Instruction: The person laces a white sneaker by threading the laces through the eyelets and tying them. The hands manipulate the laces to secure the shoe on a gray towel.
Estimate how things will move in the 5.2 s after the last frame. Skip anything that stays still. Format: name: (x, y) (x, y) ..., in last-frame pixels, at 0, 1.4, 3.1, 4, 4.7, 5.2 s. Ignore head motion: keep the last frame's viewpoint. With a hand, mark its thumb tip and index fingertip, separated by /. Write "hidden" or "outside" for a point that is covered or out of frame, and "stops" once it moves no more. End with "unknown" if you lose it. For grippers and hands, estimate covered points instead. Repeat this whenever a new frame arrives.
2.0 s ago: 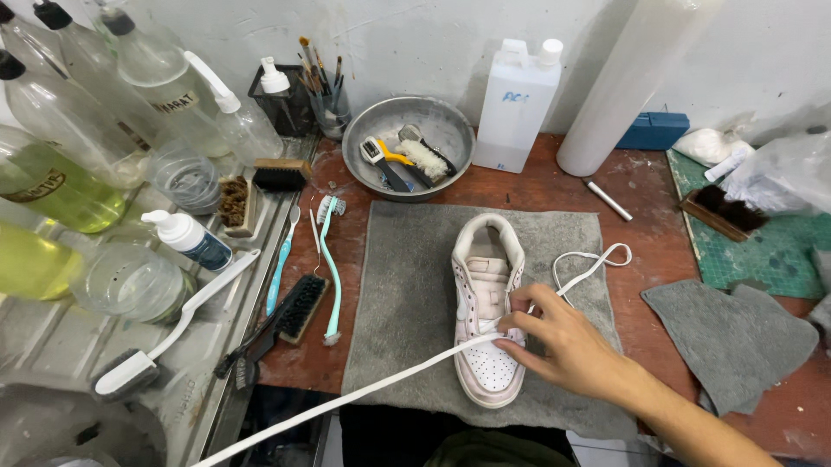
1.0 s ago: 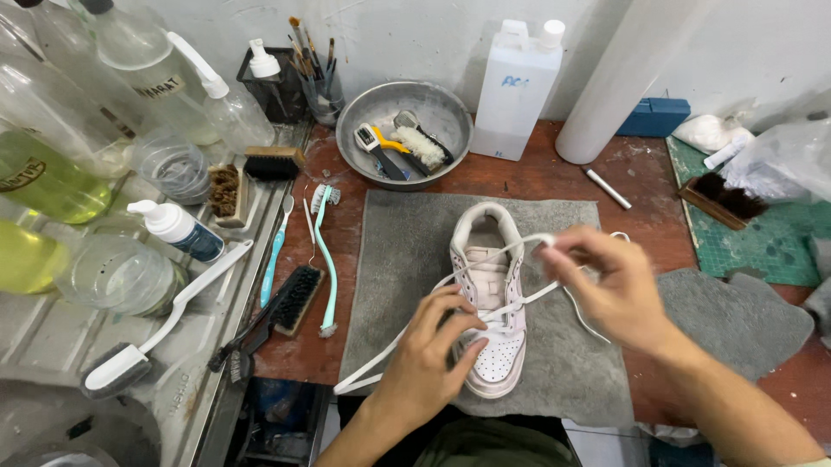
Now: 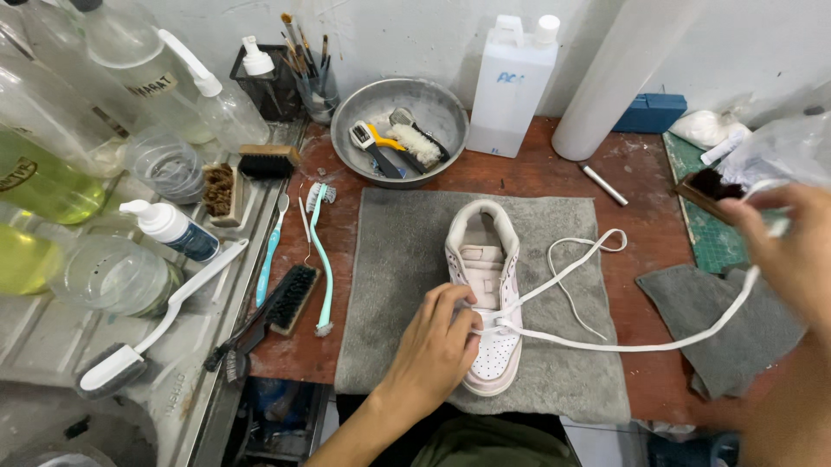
white sneaker: (484, 297) (496, 301) (482, 309) (486, 306) (461, 300) (468, 305)
white shoelace: (600, 345) (611, 374) (485, 444) (603, 336) (644, 330) (535, 317)
left hand: (475, 337)/(474, 332) (462, 331)/(472, 326) outside (494, 322)/(491, 321) (425, 298)/(425, 302) (455, 335)/(457, 308)

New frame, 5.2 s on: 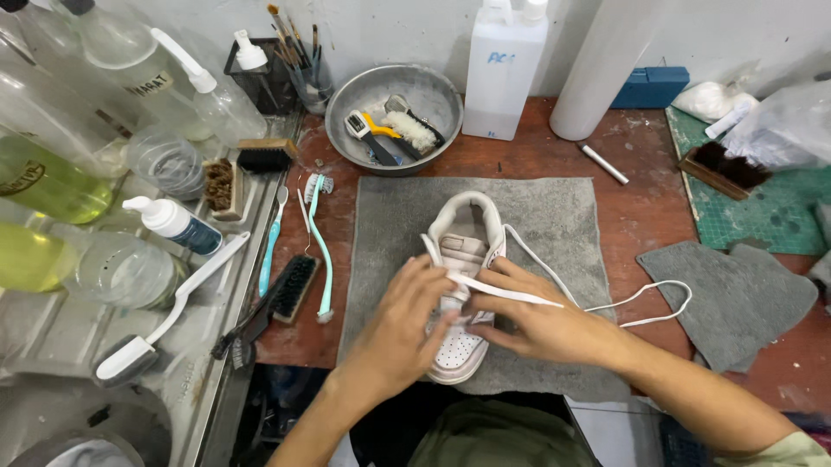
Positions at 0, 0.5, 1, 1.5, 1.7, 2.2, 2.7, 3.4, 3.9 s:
white shoelace: (526, 298) (480, 264) (473, 323) (318, 266) (437, 315) (460, 332) (332, 263) (425, 302) (406, 274)
left hand: (447, 318)/(449, 291) (395, 304)/(402, 297) (464, 332)/(461, 305) (282, 250)/(283, 249) (435, 312)/(435, 285) (474, 341)/(466, 323) (282, 246)/(287, 242) (447, 318)/(450, 309) (398, 285)/(406, 269)
right hand: (466, 338)/(470, 321) (472, 333)/(486, 321) (466, 333)/(477, 322) (472, 335)/(483, 324) (468, 332)/(480, 321) (468, 333)/(476, 320) (473, 335)/(480, 324) (471, 339)/(476, 324) (470, 358)/(478, 272)

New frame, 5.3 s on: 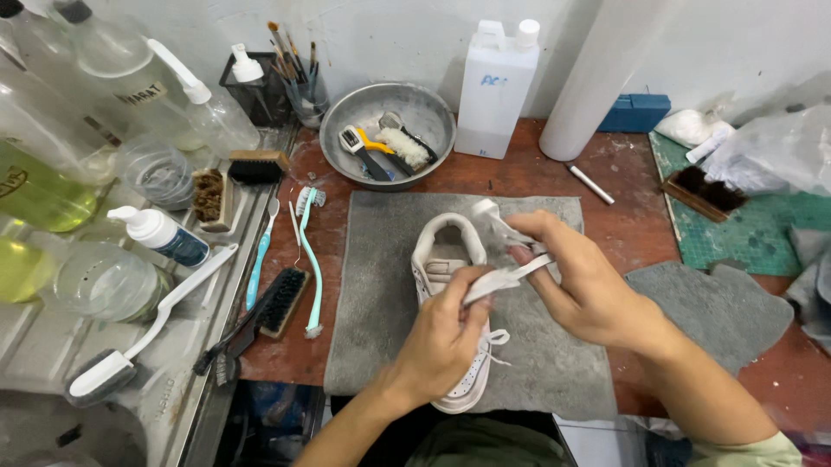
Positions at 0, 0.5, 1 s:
white shoelace: (506, 270) (463, 286) (465, 280)
left hand: (489, 310)/(499, 287) (450, 273)/(465, 258) (461, 259)/(478, 239)
right hand: (524, 270)/(501, 243) (460, 331)/(465, 321) (458, 301)/(472, 258)

